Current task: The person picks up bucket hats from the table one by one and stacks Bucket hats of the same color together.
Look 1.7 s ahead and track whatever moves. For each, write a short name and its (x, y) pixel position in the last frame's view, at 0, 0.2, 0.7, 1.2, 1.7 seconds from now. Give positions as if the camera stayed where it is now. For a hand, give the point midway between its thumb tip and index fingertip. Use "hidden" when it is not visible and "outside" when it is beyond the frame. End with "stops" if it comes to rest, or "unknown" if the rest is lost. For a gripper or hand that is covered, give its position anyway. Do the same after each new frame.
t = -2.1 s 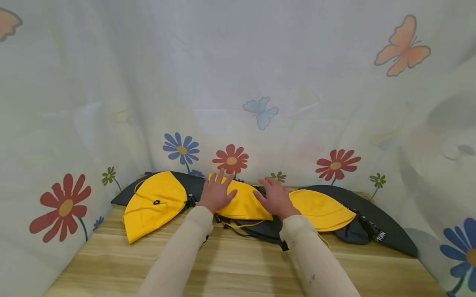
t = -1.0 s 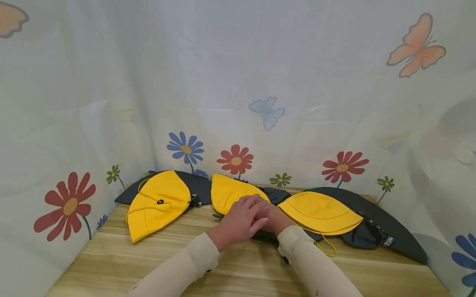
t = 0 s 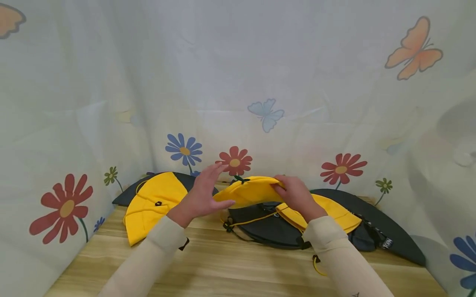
yellow bucket hat: (249, 191) (250, 196) (256, 199) (257, 186) (248, 170)
left hand: (236, 184) (233, 192) (228, 205) (224, 190) (205, 175)
right hand: (272, 186) (277, 189) (285, 192) (295, 195) (293, 181)

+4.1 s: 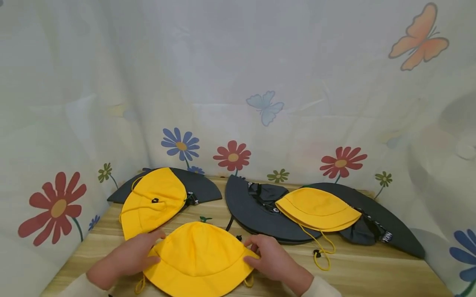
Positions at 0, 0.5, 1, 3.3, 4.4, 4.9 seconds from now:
yellow bucket hat: (199, 257) (199, 255) (200, 255) (214, 254) stops
yellow bucket hat: (318, 209) (318, 209) (318, 209) (315, 206) (294, 210) (290, 220)
left hand: (171, 245) (210, 272) (208, 272) unknown
right hand: (246, 251) (228, 281) (226, 279) (343, 205) (328, 209) (316, 221)

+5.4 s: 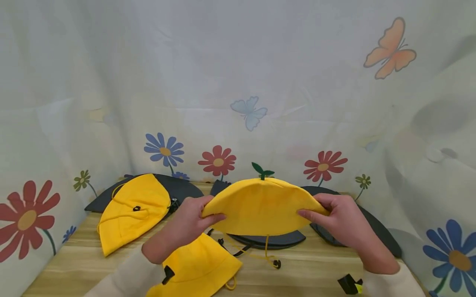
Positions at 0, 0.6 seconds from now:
yellow bucket hat: (264, 207) (246, 175)
left hand: (230, 211) (209, 180)
right hand: (303, 208) (293, 187)

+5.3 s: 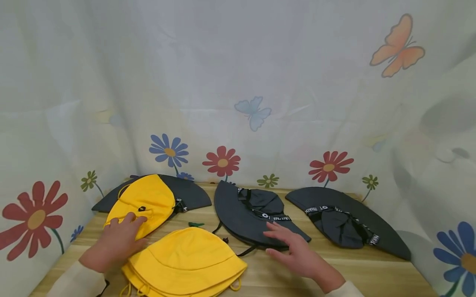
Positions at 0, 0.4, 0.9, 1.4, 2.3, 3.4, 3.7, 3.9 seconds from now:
yellow bucket hat: (141, 205) (143, 205) (143, 201) (147, 190) (220, 194) (247, 195) (242, 187) (239, 177)
left hand: (155, 229) (147, 229) (141, 223) (131, 208) (189, 187) (200, 188) (194, 181) (191, 176)
right hand: (266, 237) (273, 237) (274, 240) (272, 240) (271, 209) (298, 195) (298, 191) (298, 184)

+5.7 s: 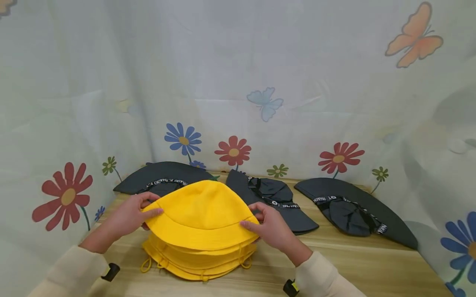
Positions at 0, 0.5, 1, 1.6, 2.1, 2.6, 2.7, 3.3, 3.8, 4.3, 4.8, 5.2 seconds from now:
yellow bucket hat: (199, 276) (199, 276) (199, 276) (199, 271) (200, 256) stops
yellow bucket hat: (199, 261) (199, 261) (199, 261) (200, 262) (201, 250) stops
yellow bucket hat: (202, 214) (200, 232) (200, 234) (203, 230) (204, 219) (203, 216) (206, 213) stops
dark gray wide-brim bucket hat: (269, 201) (269, 201) (269, 201) (269, 201) (269, 201) (269, 201) (269, 201) (269, 201) (261, 193) (272, 175) (268, 182) (279, 186)
left hand: (169, 205) (172, 223) (214, 229) unknown
right hand: (246, 215) (240, 229) (221, 236) (221, 233) unknown

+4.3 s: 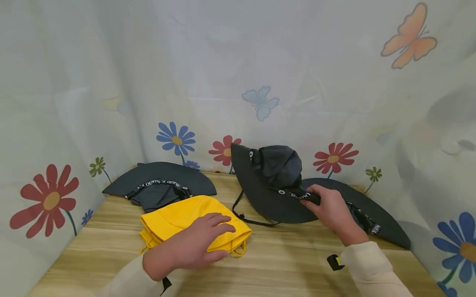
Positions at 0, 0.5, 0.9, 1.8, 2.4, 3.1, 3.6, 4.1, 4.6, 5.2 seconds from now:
dark gray wide-brim bucket hat: (274, 183) (272, 194) (284, 201) (329, 207) (323, 242) (317, 244) stops
dark gray wide-brim bucket hat: (361, 210) (361, 210) (361, 210) (361, 210) (361, 210) (361, 210) (361, 210) (361, 210) (352, 199) (353, 198)
left hand: (236, 241) (226, 179) (229, 188) (269, 203) (273, 219) (288, 267) (289, 273) outside outside outside
right hand: (306, 199) (326, 203) (336, 200) (384, 202) (361, 222) unknown

